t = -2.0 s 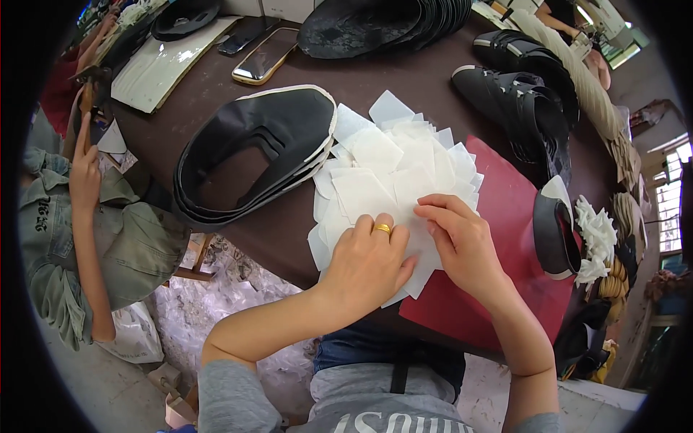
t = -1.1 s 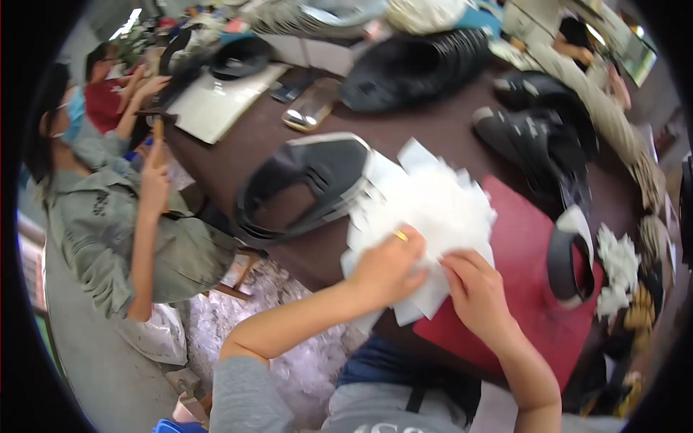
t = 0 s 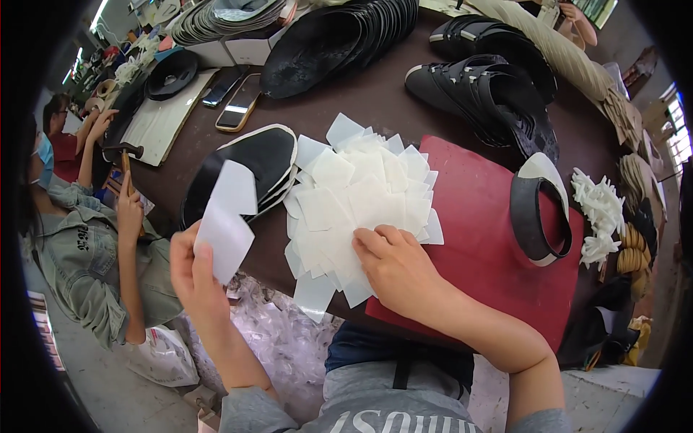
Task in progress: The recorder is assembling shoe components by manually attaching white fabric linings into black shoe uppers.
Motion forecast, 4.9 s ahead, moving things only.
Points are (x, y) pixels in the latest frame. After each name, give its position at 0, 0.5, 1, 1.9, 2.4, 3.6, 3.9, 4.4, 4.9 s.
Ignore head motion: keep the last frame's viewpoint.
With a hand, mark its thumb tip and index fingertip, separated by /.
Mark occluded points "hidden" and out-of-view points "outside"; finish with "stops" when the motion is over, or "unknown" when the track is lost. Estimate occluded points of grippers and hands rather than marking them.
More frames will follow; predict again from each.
white V-shaped fabric piece: (230, 220) (573, 253) (654, 301) (653, 268) (634, 315) (581, 307) (570, 322) (563, 347) (555, 324)
black shoe upper with white toe backing: (539, 208) (539, 208) (539, 186) (538, 171) (540, 194) (492, 186) (455, 175) (465, 226) (496, 229)
left hand: (218, 251)/(219, 239) (501, 341)/(512, 313) (625, 293)/(634, 261) (636, 291)/(637, 269) (628, 301)/(621, 298) (575, 295)/(570, 283) (587, 298)/(596, 253) (557, 341)/(565, 315) (560, 315)/(550, 302)
right hand: (361, 260)/(358, 241) (580, 275)/(574, 266) (648, 314)/(655, 296) (644, 284)/(654, 273) (660, 293)/(669, 284) (615, 301)/(615, 294) (584, 321)/(590, 310) (599, 326)/(600, 322) (597, 300)/(588, 307)

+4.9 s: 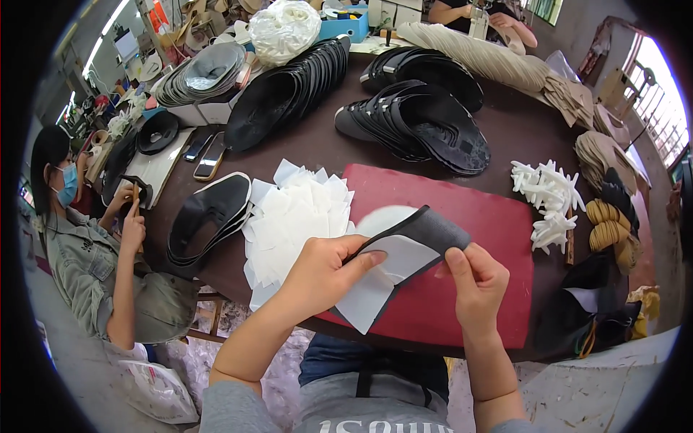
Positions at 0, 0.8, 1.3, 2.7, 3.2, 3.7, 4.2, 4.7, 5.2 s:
white V-shaped fabric piece: (386, 273) (405, 249) hidden hidden hidden hidden (483, 239) (477, 258) (475, 260)
black shoe upper with white toe backing: (417, 231) (428, 214) (426, 272) (462, 231) (494, 209) (516, 253) (494, 216) stops
white foam strip: hidden hidden hidden hidden hidden hidden (549, 246) (483, 234) (486, 228)
left hand: (380, 260)/(379, 254) (368, 334)/(394, 357) (444, 239)/(457, 237) (462, 256)/(470, 254) (439, 205)/(446, 190) (479, 249)/(494, 224) (471, 245)/(480, 231) (483, 219)/(483, 225) (478, 235)/(481, 228)
right hand: (449, 251)/(442, 261) (464, 232)/(454, 236) (483, 266)/(483, 257) (511, 233)/(493, 232) (569, 226)/(571, 217) (567, 226)/(569, 225) (555, 242)/(558, 228) (490, 239)/(500, 228) (489, 235)/(500, 226)

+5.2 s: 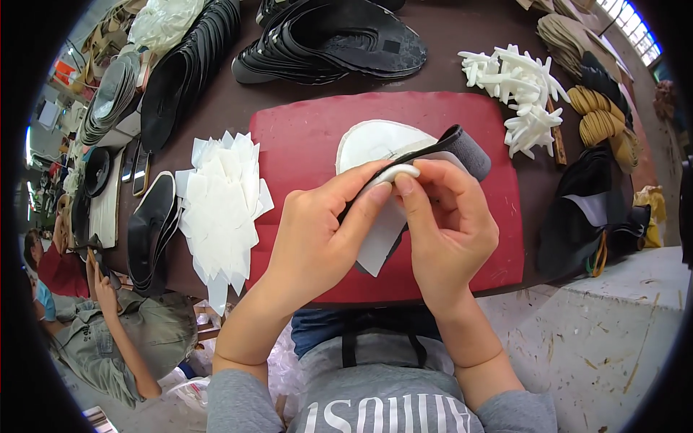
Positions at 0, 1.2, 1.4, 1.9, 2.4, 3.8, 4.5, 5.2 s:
white V-shaped fabric piece: (381, 238) (350, 276) (345, 275) (405, 171) hidden hidden hidden hidden
black shoe upper with white toe backing: (403, 154) (366, 170) (359, 170) (365, 125) (407, 244) (443, 310) (367, 259) (369, 259)
white foam strip: (392, 174) (367, 183) (360, 182) (442, 109) hidden hidden hidden hidden
black shoe lining: hidden hidden hidden hidden hidden (504, 214) (382, 259) (382, 260)
left hand: (375, 194)/(388, 174) (339, 247)/(344, 197) (332, 244)/(338, 199) (324, 260)/(308, 209) (312, 168)/(334, 132) (463, 201)/(444, 173) (350, 275)/(332, 250) (353, 274)/(334, 258)
right hand: (401, 186)/(417, 165) (364, 211)/(352, 210) (359, 212)/(348, 207) (425, 174)/(437, 139) (464, 274)/(461, 275) (561, 202)/(557, 204) (418, 279)/(418, 256) (418, 279)/(419, 259)

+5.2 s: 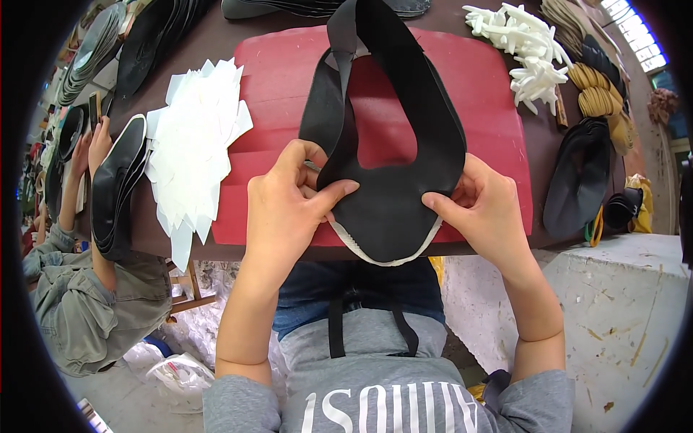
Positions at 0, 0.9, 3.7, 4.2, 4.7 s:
black shoe upper with white toe backing: (374, 160) (374, 153) (439, 128) (440, 132) (527, 99)
black shoe lining: (388, 171) (411, 153) (435, 116) (425, 123) (521, 94)
left hand: (347, 191)/(321, 167) (438, 252)/(434, 192) (483, 153)/(469, 131) (490, 145)/(479, 125) (471, 130)/(466, 130)
right hand: (435, 202)/(436, 175) (470, 162)/(471, 139) (509, 103)/(505, 92) (511, 100)/(505, 90) (512, 112)/(527, 121)

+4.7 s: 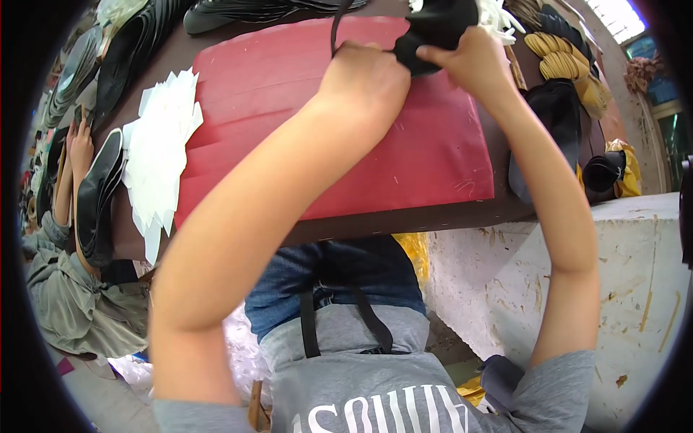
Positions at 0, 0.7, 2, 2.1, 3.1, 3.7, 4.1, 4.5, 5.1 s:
black shoe upper with white toe backing: (422, 32) (424, 53) (401, 74) (360, 59) (220, 103) (231, 121) (238, 124) (243, 109) (262, 88)
black shoe lining: (431, 38) (432, 54) (401, 81) (367, 65) (224, 113) (237, 148) (247, 151) (266, 121) (275, 101)
left hand: (381, 84)/(377, 86) (390, 94)/(390, 77) (310, 86)/(304, 88) (263, 103)/(264, 97) (218, 150)/(206, 105) (201, 176)/(198, 151) (222, 180)/(215, 134) (225, 179)/(210, 126) (241, 178)/(255, 137)
right hand: (427, 59)/(450, 67) (432, 73)/(450, 86) (431, 102)/(437, 73) (395, 124)/(381, 75) (255, 106)/(241, 88) (286, 132)/(272, 122) (298, 169)/(279, 132) (256, 187)/(249, 128) (329, 157)/(331, 102)

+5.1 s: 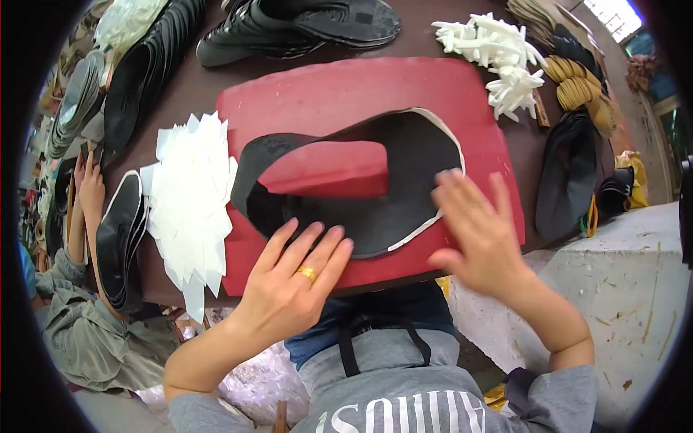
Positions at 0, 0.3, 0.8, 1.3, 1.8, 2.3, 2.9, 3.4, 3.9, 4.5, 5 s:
black shoe upper with white toe backing: (352, 184) (353, 184) (371, 218) (352, 165) (303, 160) (317, 177) (221, 190) (197, 290) (241, 293) (234, 330) (234, 315)
white foam strip: hidden hidden hidden hidden hidden hidden hidden (226, 351) (275, 374) (256, 402) hidden
black shoe lining: (368, 200) (369, 205) (395, 232) (353, 143) (301, 146) (317, 166) (212, 173) (184, 254) (230, 258) (223, 307) (227, 292)
left hand: (342, 277)/(354, 239) (335, 279)/(355, 252) (269, 309)/(275, 283) (297, 325)/(302, 304) (275, 286)/(274, 263) (269, 306)/(280, 285) (298, 331)/(293, 309) (188, 361)/(184, 316) (213, 356)/(219, 345) (208, 350)/(210, 358) (232, 353)/(226, 333)
right hand: (426, 260)/(422, 204) (435, 230)/(435, 168) (346, 327)/(333, 277) (389, 306)/(367, 285) (361, 270)/(333, 248) (349, 297)/(324, 281) (333, 320)/(295, 307) (270, 391)/(269, 374) (292, 426)/(280, 420) (291, 419)/(278, 416) (260, 400)/(249, 405)

